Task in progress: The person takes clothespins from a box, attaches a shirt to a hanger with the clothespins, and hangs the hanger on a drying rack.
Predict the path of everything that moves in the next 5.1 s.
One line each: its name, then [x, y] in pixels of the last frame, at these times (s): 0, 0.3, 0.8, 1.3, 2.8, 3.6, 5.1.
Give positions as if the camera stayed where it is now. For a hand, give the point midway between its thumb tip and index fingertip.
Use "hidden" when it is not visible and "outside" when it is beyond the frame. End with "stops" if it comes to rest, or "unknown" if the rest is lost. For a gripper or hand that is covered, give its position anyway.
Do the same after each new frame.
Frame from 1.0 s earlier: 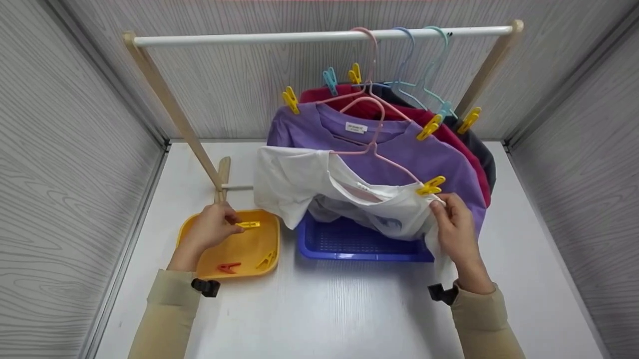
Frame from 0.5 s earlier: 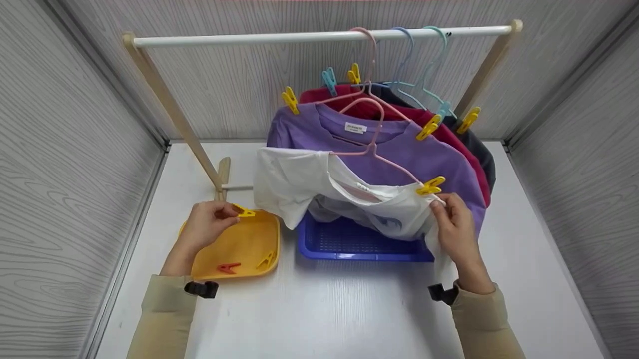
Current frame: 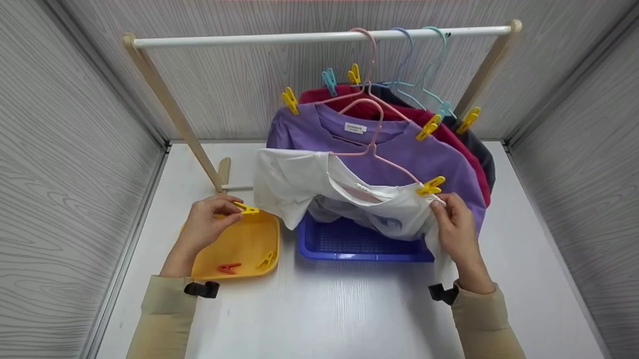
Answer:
pink hanger: [373, 151] [372, 151] [372, 150] [371, 152] [355, 166] [356, 166] [348, 121]
yellow clothespin: [247, 209] [239, 194] [237, 184] [242, 178] [268, 171] [268, 168] [245, 140]
yellow clothespin: [431, 186] [431, 186] [431, 187] [431, 187] [421, 194] [422, 194] [423, 152]
left hand: [238, 209] [233, 191] [231, 182] [233, 175] [258, 161] [263, 160] [235, 142]
right hand: [428, 197] [427, 197] [428, 197] [427, 198] [421, 201] [422, 199] [446, 176]

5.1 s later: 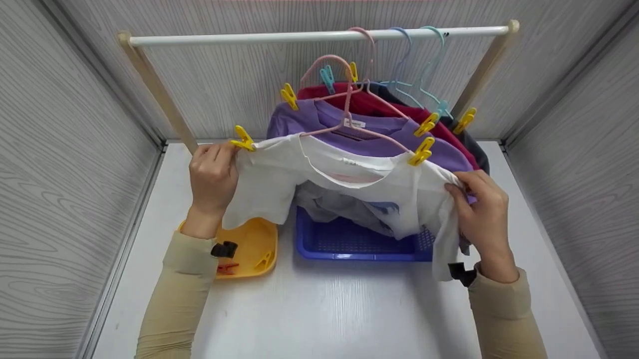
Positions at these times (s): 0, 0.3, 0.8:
pink hanger: [346, 121] [339, 104] [334, 99]
yellow clothespin: [243, 140] [238, 130] [239, 120]
yellow clothespin: [421, 152] [416, 138] [406, 133]
left hand: [233, 141] [230, 134] [230, 123]
right hand: [444, 176] [442, 165] [432, 161]

